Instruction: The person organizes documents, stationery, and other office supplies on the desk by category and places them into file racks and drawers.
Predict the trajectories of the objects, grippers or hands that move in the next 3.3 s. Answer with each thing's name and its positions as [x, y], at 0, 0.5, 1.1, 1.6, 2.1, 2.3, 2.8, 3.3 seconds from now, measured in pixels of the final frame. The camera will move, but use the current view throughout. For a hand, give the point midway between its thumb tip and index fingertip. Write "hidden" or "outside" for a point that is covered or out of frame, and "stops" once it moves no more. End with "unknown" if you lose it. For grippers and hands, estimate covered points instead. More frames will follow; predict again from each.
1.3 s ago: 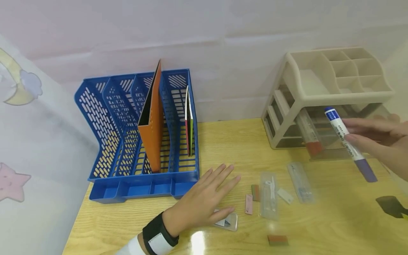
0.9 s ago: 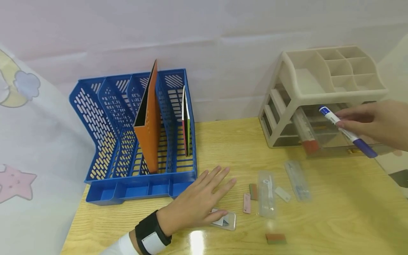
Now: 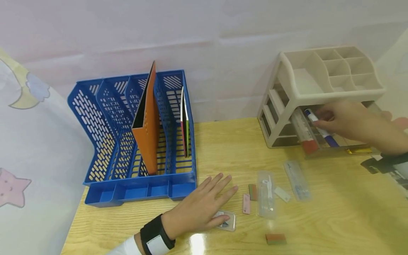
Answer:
translucent drawer with gold handle: [343, 140] [343, 140] [343, 140] [343, 140] [343, 140] [343, 140] [348, 129] [342, 123]
left hand: [238, 204] [239, 205] [239, 199] [242, 197] [252, 200] [252, 200] [252, 200] [242, 198]
right hand: [321, 120] [319, 121] [338, 120] [370, 130] unknown

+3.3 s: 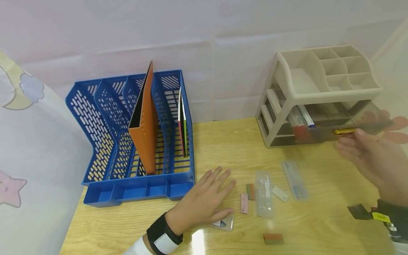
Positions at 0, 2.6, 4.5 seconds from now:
translucent drawer with gold handle: [337, 122] [326, 110] [326, 110]
translucent drawer with gold handle: hidden [315, 132] [322, 142]
left hand: [239, 197] [230, 197] [231, 186]
right hand: [358, 135] [323, 146] [331, 180]

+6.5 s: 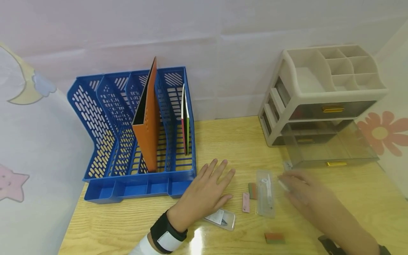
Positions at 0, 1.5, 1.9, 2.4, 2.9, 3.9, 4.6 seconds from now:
white eraser: [284, 185] hidden [296, 145] stops
left hand: [238, 185] [240, 189] [243, 193] [247, 200] [246, 200] [242, 187] [251, 186]
right hand: [288, 187] [303, 141] [305, 139] [276, 172] [255, 190] [255, 186] [273, 176]

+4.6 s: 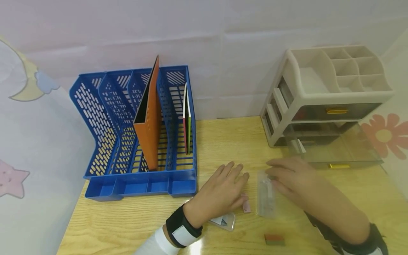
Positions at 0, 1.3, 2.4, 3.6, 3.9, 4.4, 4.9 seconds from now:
left hand: [252, 187] [262, 196] [240, 186] [235, 194] unknown
right hand: [275, 177] [314, 144] [299, 157] [270, 241] [272, 254] [271, 231] [318, 175]

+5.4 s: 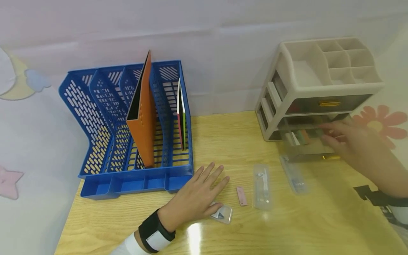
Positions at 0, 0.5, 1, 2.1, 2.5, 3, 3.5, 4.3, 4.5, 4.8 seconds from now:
left hand: [230, 193] [240, 194] [239, 189] [232, 188] [227, 192] [225, 195] [229, 193] [234, 188] [237, 187] [244, 185]
right hand: [327, 134] [320, 131] [319, 131] [269, 168] [251, 189] [244, 201] [243, 196] [270, 173] [285, 166] [310, 151]

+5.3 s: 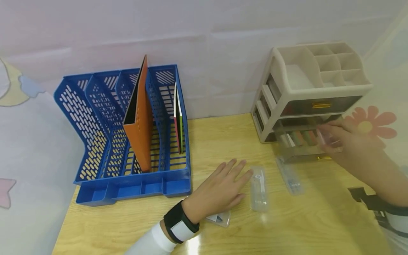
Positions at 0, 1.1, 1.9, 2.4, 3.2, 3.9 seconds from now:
translucent drawer with gold handle: [312, 140] [312, 140] [312, 140] [312, 140] [321, 139] [314, 130]
left hand: [253, 184] [253, 182] [264, 192] [269, 177] [295, 171] [290, 156]
right hand: [324, 136] [322, 134] [343, 152] [341, 159] [332, 161] [321, 146]

